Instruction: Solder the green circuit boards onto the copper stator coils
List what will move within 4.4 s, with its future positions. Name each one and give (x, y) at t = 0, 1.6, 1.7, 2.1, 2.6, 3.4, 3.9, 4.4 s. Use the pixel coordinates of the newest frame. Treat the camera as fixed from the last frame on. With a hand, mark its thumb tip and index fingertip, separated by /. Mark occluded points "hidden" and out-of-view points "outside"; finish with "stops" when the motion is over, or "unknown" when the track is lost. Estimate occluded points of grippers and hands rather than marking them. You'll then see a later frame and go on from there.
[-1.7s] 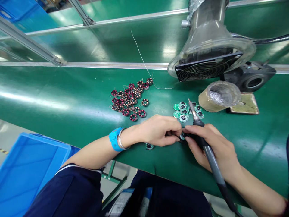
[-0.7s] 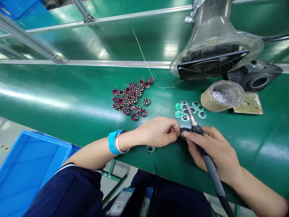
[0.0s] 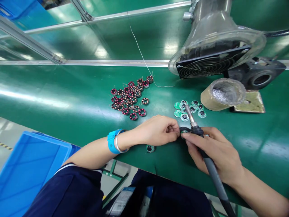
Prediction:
soldering iron: (204, 154) (237, 159) (239, 159) (246, 160) (244, 152) (211, 145) (211, 147) (215, 150)
left hand: (175, 136)/(176, 138) (176, 137)/(177, 139) (176, 137)/(177, 139) (176, 137)/(177, 139) (179, 142)/(179, 133) (178, 133)/(179, 130) (179, 134)/(180, 135) (176, 133)/(179, 135)
right hand: (193, 142)/(185, 135) (223, 152)/(217, 147) unknown

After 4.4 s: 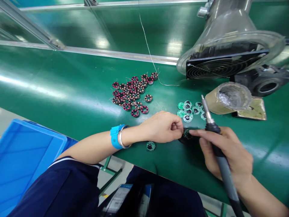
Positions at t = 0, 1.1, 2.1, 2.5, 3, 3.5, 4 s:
soldering iron: (219, 154) (242, 162) (248, 157) (209, 150) (223, 147) (214, 144) (212, 147)
stator coil with green circuit board: (187, 134) (188, 134) (188, 134) (188, 134) (196, 137) (189, 135) (189, 136)
left hand: (178, 133)/(180, 135) (178, 133)/(180, 136) (178, 133)/(180, 136) (178, 135)/(180, 136) (187, 136)/(189, 136) (180, 132)/(181, 132) (181, 135)/(185, 138)
right hand: (200, 140)/(196, 130) (222, 154)/(219, 147) (226, 148)/(225, 137) (189, 139)/(190, 131) (196, 140)/(201, 129) (189, 139)/(195, 128) (189, 141)/(194, 129)

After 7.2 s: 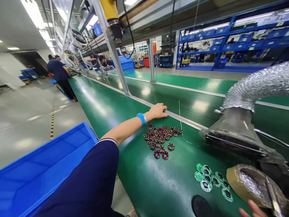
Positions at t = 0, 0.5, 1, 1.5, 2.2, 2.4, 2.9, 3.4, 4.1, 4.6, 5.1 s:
stator coil with green circuit board: (164, 111) (183, 107) (173, 114) stops
copper stator coil: (171, 146) (171, 146) (171, 149) (203, 206) (205, 210) (205, 210) (204, 207) (206, 209) (207, 211) (206, 209) (207, 208)
round green circuit board: (199, 176) (199, 176) (199, 176) (199, 176) (199, 176) (199, 176) (199, 176) (199, 176) (199, 176) (200, 174) (209, 204)
left hand: (168, 114)/(165, 111) (185, 109)/(182, 103) (174, 154)/(172, 147) (200, 209)/(211, 201) (205, 214)/(209, 207) (204, 215)/(208, 212) (195, 182)/(196, 188) (195, 178)/(197, 185) (200, 210)/(204, 213) (200, 179)/(200, 170) (204, 201)/(205, 205)

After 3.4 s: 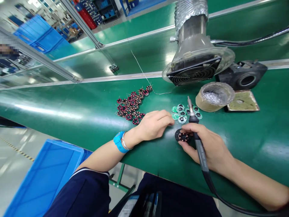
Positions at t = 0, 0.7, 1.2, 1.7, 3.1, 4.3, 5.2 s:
soldering iron: (199, 143) (199, 143) (202, 141) (211, 141) (203, 144) (234, 160) (220, 169)
round green circuit board: (175, 116) (175, 116) (176, 116) (183, 133) (184, 138) stops
left hand: (169, 122)/(173, 126) (177, 141)/(181, 141) (176, 119)/(175, 112) (179, 134)/(180, 136) (180, 141)/(180, 136) (174, 135)/(177, 137) (175, 135)/(177, 137)
right hand: (183, 140)/(183, 128) (185, 140)/(183, 128) (184, 141)/(186, 127) (186, 137)/(191, 125) (187, 141)/(185, 129) (211, 148)/(207, 129) (210, 164)/(203, 155)

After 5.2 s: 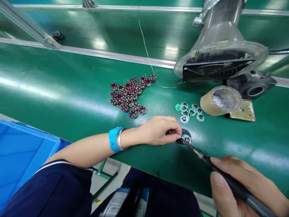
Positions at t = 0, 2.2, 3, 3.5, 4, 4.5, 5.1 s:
soldering iron: (228, 180) (240, 176) (238, 179) (237, 181) (267, 142) (271, 172) (237, 195)
solder wire: (149, 59) (149, 59) (149, 59) (149, 59) (149, 59) (150, 63) (168, 75)
left hand: (177, 136)/(178, 138) (177, 136)/(178, 139) (177, 137)/(178, 139) (177, 137)/(178, 139) (176, 137)/(178, 139) (167, 90)/(167, 86) (169, 134)/(172, 135)
right hand: (214, 171)/(211, 163) (221, 168)/(224, 160) unknown

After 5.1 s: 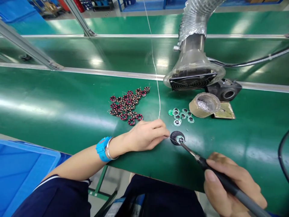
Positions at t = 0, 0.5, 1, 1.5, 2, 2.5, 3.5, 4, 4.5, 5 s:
soldering iron: (221, 178) (215, 173) (215, 172) (214, 170) (221, 172) (218, 173) (220, 165) (221, 161) (198, 145) (195, 152)
solder wire: (158, 87) (157, 88) (158, 91) (159, 91) (144, 88) (140, 79) stops
left hand: (164, 136)/(167, 137) (164, 135)/(167, 135) (165, 134)/(167, 134) (166, 135)/(169, 135) (165, 135)/(168, 132) (172, 139)/(173, 140) (172, 138)/(173, 139) (171, 139)/(172, 139) (175, 141)/(175, 141) (176, 140)/(173, 142)
right hand: (205, 170)/(209, 166) (201, 162)/(204, 159) (201, 162)/(204, 154) (200, 161)/(203, 153) (206, 162)/(212, 158) (204, 164)/(208, 159) unknown

